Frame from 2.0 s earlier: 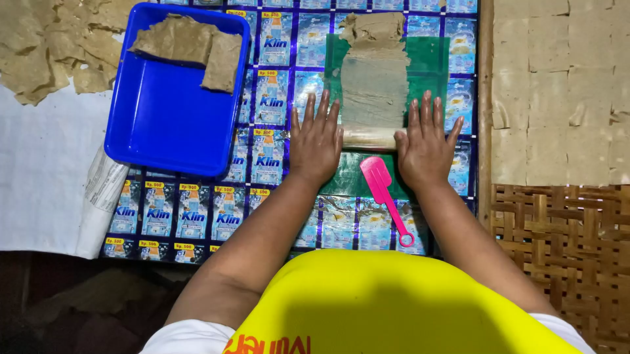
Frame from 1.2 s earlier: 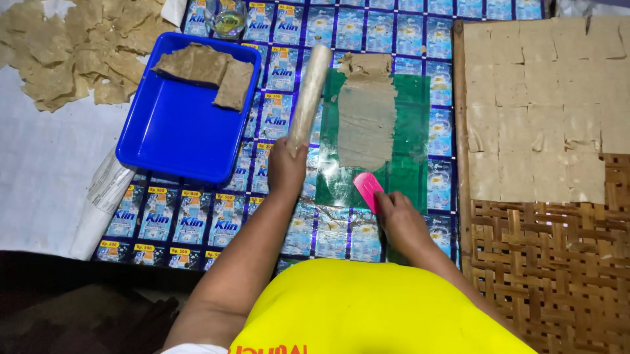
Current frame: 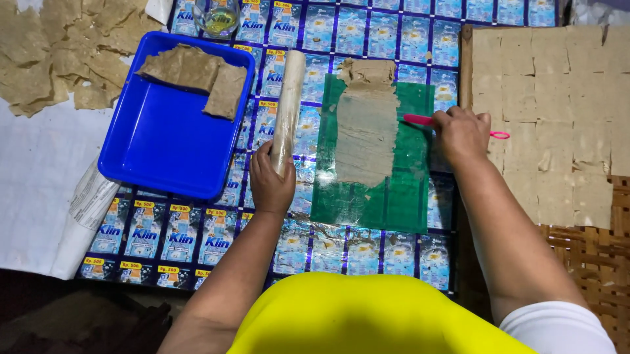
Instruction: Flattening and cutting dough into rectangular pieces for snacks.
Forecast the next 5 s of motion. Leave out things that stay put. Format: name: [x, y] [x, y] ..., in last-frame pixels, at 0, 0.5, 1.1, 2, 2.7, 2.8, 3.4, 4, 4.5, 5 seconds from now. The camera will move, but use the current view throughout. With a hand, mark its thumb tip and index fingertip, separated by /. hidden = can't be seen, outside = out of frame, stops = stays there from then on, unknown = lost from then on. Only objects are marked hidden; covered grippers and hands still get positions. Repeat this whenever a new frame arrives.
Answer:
pink plastic spatula: [448, 126] [432, 116] [398, 113] [437, 167] [422, 169] [416, 168] [368, 163] [398, 205] [391, 206] [394, 181]
right hand: [436, 124]/[436, 124] [422, 118]/[419, 117] [385, 115]/[387, 112] [421, 166]/[428, 167] [410, 170]/[410, 168] [404, 169]/[405, 167] [356, 165]/[358, 163] [396, 197]/[404, 203] [388, 198]/[397, 201] [392, 171]/[400, 174]

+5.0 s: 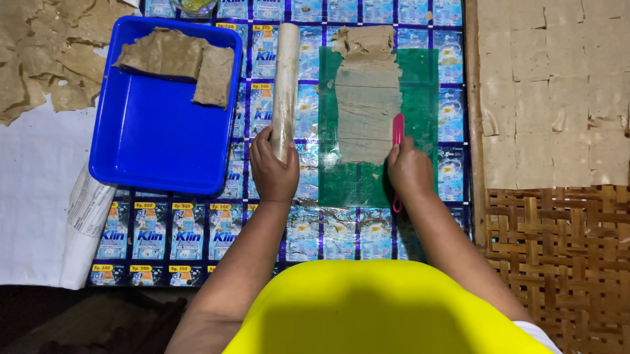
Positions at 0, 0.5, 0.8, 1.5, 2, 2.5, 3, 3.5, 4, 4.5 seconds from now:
pink plastic spatula: [398, 155] [399, 116] [399, 132] [369, 180] [369, 166] [368, 133] [403, 127] [425, 175] [427, 84] [417, 164]
right hand: [396, 146]/[404, 148] [398, 107]/[404, 109] [398, 124]/[406, 127] [366, 174]/[376, 174] [366, 159]/[376, 160] [367, 125]/[375, 127] [400, 120]/[409, 119] [426, 189]/[413, 162] [433, 87]/[417, 74] [412, 161]/[410, 170]

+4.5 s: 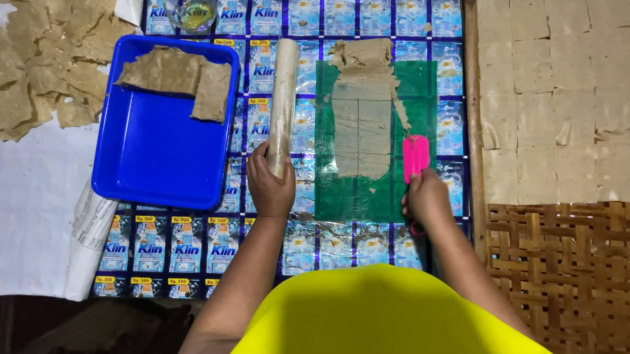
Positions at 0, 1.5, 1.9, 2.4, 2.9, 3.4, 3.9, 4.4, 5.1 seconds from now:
pink plastic spatula: [416, 177] [436, 86] [401, 97] [418, 134] [390, 140] [413, 145] [420, 142] stops
rectangular dough piece: [375, 126] [375, 126] [375, 126] [375, 126] [375, 132] [357, 144] [367, 163] [443, 185] outside
left hand: [288, 159]/[266, 142] [345, 152]/[346, 130] [355, 152]/[356, 131] [342, 144]/[344, 131] [330, 118]/[348, 121] [312, 133]/[338, 132] [346, 134]/[369, 148] [395, 140]/[418, 155] [431, 176]/[430, 156]
right hand: [411, 174]/[410, 182] [435, 97]/[443, 93] [399, 102]/[406, 96] [418, 131]/[426, 135] [391, 147]/[397, 148] [412, 161]/[419, 137] [410, 139]/[383, 138] [496, 180]/[463, 174] outside

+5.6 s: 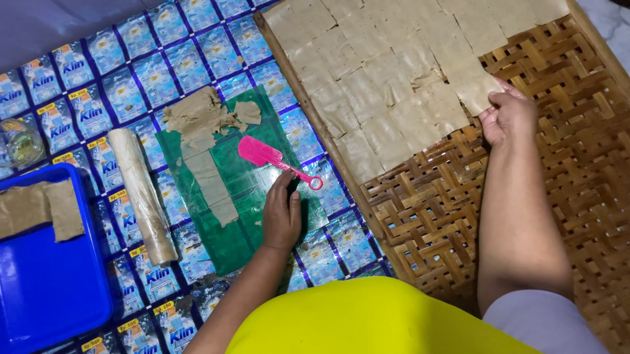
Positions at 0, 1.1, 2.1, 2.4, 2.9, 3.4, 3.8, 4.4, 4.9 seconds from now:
wooden rolling pin: [143, 197] [143, 197] [150, 183] [155, 185] [155, 186] [163, 188] stops
pink plastic spatula: [276, 161] [276, 161] [258, 217] [225, 162] [260, 130] [253, 137] [286, 100] [274, 89] [274, 89]
sheet of tan dough: [200, 125] [200, 125] [200, 125] [195, 125] [195, 119] [201, 118] [209, 117] [211, 127] [220, 129]
rectangular dough piece: [476, 88] [456, 109] [456, 109] [456, 109] [456, 109] [456, 109] hidden hidden hidden
left hand: [297, 191]/[292, 173] [274, 200]/[273, 179] [180, 245]/[172, 224] [182, 244]/[169, 226] [181, 219]/[164, 199] [221, 156]/[210, 130] [180, 119]/[163, 100] [202, 128]/[186, 120] [209, 150]/[215, 122]
right hand: [492, 96]/[494, 81] [388, 147]/[391, 128] [259, 225]/[250, 214] [222, 169]/[219, 161] [258, 136]/[261, 138] [260, 155]/[255, 134] [279, 107]/[276, 89] [222, 124]/[204, 109] [238, 146]/[218, 138]

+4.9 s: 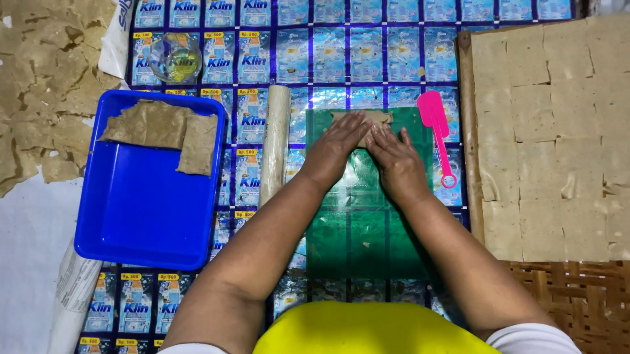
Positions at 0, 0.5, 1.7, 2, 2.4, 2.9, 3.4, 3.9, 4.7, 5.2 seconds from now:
wooden rolling pin: [275, 155] [276, 150] [361, 133] [361, 138] [362, 152] [363, 135] [361, 137] [357, 156] [355, 133] [354, 143]
left hand: [348, 143]/[371, 120] [286, 183]/[246, 154] [333, 100]/[326, 110] [329, 113]/[323, 118] [330, 139]/[323, 110] [328, 109]/[323, 74] [330, 121]/[323, 94] [328, 171]/[320, 145] [326, 99]/[318, 73] [326, 127]/[324, 99]
right hand: [380, 153]/[368, 137] [381, 159]/[370, 146] [395, 106]/[402, 117] [396, 118]/[399, 121] [398, 143]/[407, 112] [396, 110]/[399, 74] [390, 118]/[401, 94] [385, 170]/[407, 137] [379, 97]/[390, 66] [373, 122]/[397, 91]

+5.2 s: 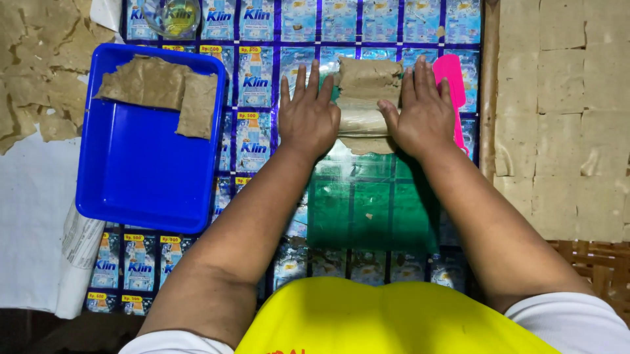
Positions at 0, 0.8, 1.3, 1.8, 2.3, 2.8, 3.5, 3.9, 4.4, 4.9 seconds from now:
wooden rolling pin: [360, 122] [351, 159] [358, 120] [356, 130] [366, 138] [363, 150] [355, 180] [354, 174] [357, 170] [357, 168]
left hand: [330, 106]/[329, 74] [329, 169]/[323, 137] [334, 86]/[324, 55] [330, 114]/[325, 80] [338, 96]/[313, 53] [325, 128]/[321, 92] [326, 179]/[319, 148] [326, 172]/[317, 143] [329, 172]/[317, 141] [332, 160]/[319, 125]
right hand: [382, 102]/[412, 65] [376, 175]/[408, 134] [380, 86]/[399, 47] [378, 110]/[403, 71] [405, 83]/[438, 49] [394, 122]/[409, 94] [385, 177]/[415, 143] [387, 172]/[416, 138] [389, 172]/[417, 139] [386, 158]/[418, 123]

